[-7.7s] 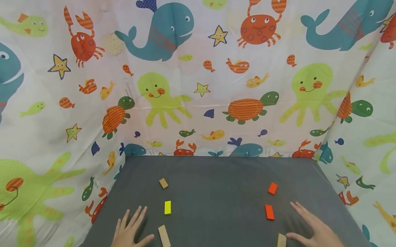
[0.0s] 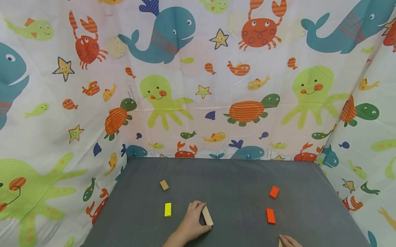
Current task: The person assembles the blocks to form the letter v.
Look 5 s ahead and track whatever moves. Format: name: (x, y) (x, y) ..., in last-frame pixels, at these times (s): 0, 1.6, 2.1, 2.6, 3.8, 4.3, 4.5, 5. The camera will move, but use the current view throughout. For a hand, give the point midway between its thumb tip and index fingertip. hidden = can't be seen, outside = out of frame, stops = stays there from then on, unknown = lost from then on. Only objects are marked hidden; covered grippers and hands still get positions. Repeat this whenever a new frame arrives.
long plain wooden block: (280, 244) hidden (277, 238) (272, 233) (254, 218) (251, 218) (248, 216) (241, 213)

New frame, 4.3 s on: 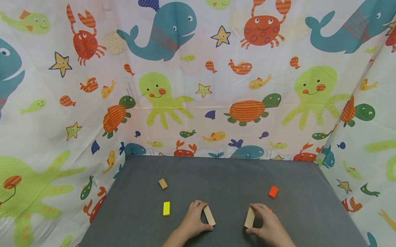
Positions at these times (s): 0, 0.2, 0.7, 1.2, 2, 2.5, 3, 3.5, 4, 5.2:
long plain wooden block: (250, 218) (247, 216) (240, 213) (233, 211) (222, 213) stops
right hand: (248, 216) (245, 215) (239, 212) (233, 211) (221, 212) stops

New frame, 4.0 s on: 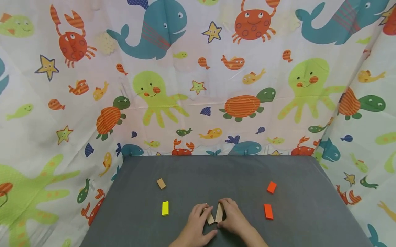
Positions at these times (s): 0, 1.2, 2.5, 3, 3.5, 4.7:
left hand: (217, 216) (221, 228) stops
right hand: (219, 212) (219, 213) (226, 201) (233, 199) (240, 198) (261, 205)

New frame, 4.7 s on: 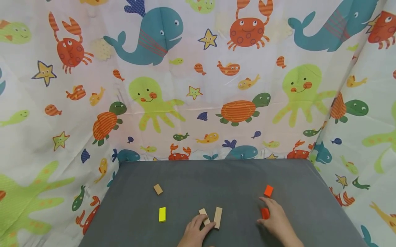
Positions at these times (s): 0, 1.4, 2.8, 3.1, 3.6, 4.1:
red-orange rectangular block: (265, 214) (264, 214) (254, 209) (251, 208) (247, 205) (241, 203)
right hand: (258, 208) (262, 215) (253, 208) (250, 208) (246, 205) (241, 202)

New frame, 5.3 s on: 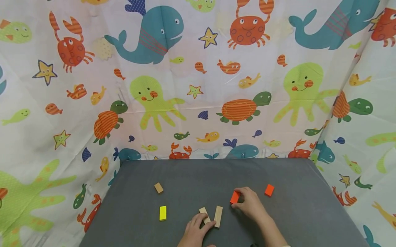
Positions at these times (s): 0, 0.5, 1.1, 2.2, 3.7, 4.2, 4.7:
red-orange rectangular block: (235, 198) (232, 196) (230, 194) (223, 196) (221, 200) stops
right hand: (234, 197) (232, 195) (229, 193) (222, 195) (219, 198) (221, 192) (223, 190)

